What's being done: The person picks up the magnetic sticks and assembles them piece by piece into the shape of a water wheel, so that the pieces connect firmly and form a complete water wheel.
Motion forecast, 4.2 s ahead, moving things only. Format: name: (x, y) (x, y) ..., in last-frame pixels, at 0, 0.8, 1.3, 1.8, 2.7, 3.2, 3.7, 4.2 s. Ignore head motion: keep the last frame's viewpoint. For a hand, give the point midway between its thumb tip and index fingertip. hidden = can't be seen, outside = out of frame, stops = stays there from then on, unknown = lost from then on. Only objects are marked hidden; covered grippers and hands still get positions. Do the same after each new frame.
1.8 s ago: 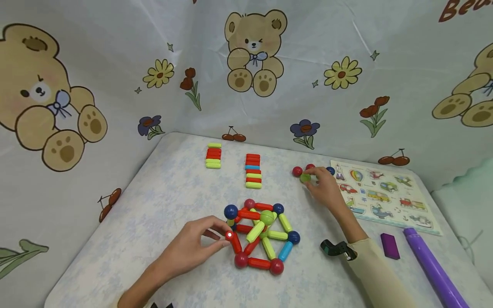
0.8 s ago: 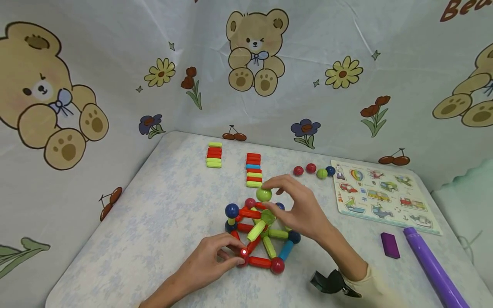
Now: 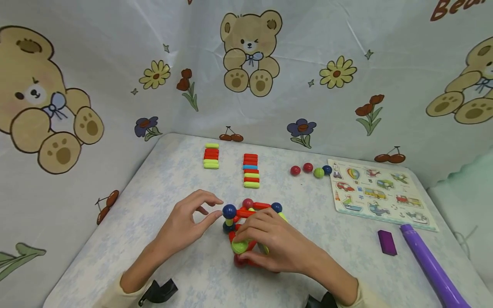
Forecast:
lime green magnetic stick: (251, 185) (251, 185) (251, 185) (251, 185) (268, 191) (284, 215) (283, 220) (283, 221)
left hand: (226, 211) (236, 212) stops
right hand: (241, 253) (245, 255) (260, 196) (257, 188) (275, 194) (292, 218) (293, 224) (277, 190)

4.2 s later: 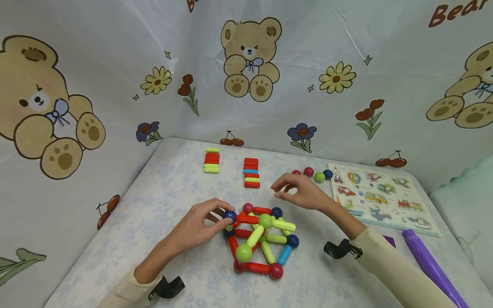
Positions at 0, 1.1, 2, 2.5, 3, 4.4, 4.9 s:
red magnetic stick: (252, 185) (260, 192) (294, 234) stops
red magnetic ball: (296, 173) (296, 173) (296, 173) (296, 173) (295, 175) (302, 228) (302, 227)
right hand: (278, 194) (265, 192) (297, 237) (299, 238) (305, 179) (303, 229) (304, 229)

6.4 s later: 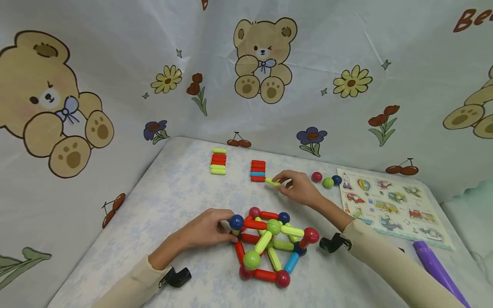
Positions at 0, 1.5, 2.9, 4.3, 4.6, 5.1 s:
lime green magnetic stick: (273, 182) (285, 245) stops
red magnetic stick: (257, 179) (257, 179) (256, 180) (302, 266) (289, 272) (290, 270)
right hand: (278, 186) (291, 255) (264, 182) (302, 271) (290, 279) (291, 277)

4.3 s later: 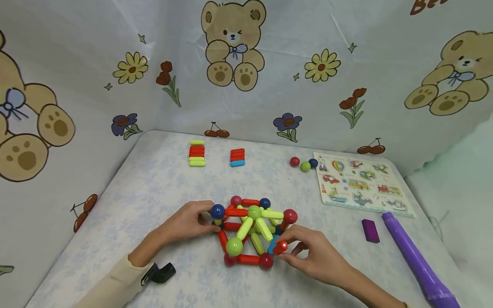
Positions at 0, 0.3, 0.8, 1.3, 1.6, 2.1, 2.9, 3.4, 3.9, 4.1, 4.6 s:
red magnetic stick: (280, 248) (269, 255) (270, 253) (269, 256) (269, 256) (269, 256) (269, 256) (269, 256) hidden hidden hidden
green magnetic ball: (305, 166) (305, 166) (305, 166) (305, 166) (305, 166) (303, 169) (301, 200) (279, 249) stops
left hand: (223, 228) (223, 228) (223, 228) (223, 228) (223, 228) (222, 229) (224, 228) (224, 228) (224, 228) (223, 228) (217, 219)
right hand: (281, 253) (271, 262) (271, 260) (301, 212) (313, 165) (307, 170) (307, 205) (285, 254) (281, 253) (282, 252) (299, 219)

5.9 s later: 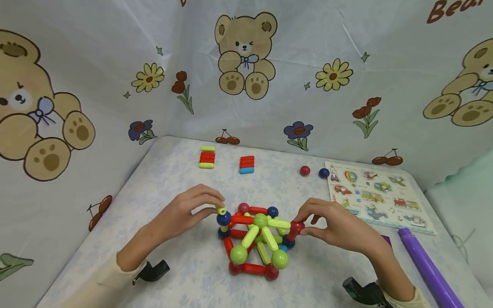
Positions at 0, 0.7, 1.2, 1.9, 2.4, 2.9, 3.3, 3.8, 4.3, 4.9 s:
lime green magnetic stick: (221, 210) (230, 236) stops
lime green magnetic stick: (206, 165) (206, 165) (206, 165) (206, 165) (207, 169) (208, 178) (241, 211) (260, 251) (260, 257) (261, 257)
left hand: (222, 212) (233, 242) (233, 244) (212, 174) (210, 171) (215, 181) (247, 216) (269, 255) (268, 263) (265, 249)

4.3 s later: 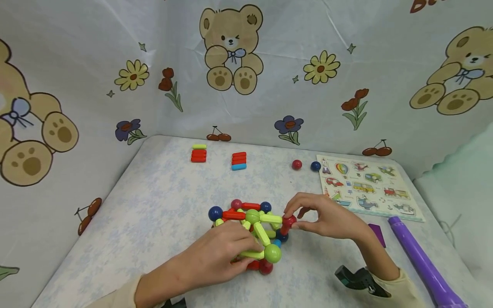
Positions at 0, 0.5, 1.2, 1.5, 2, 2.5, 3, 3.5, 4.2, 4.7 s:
red magnetic stick: (199, 160) (199, 160) (199, 160) (200, 163) (229, 167) (285, 228) (284, 241) (280, 242) (280, 237) (280, 237)
left hand: (260, 258) (257, 244) (204, 161) (203, 164) (233, 172) (286, 225) (291, 244) (285, 244) (227, 204) (221, 234)
right hand: (292, 222) (291, 223) (292, 225) (292, 224) (297, 220) (315, 204) (313, 204) (308, 207) (293, 227) (282, 238)

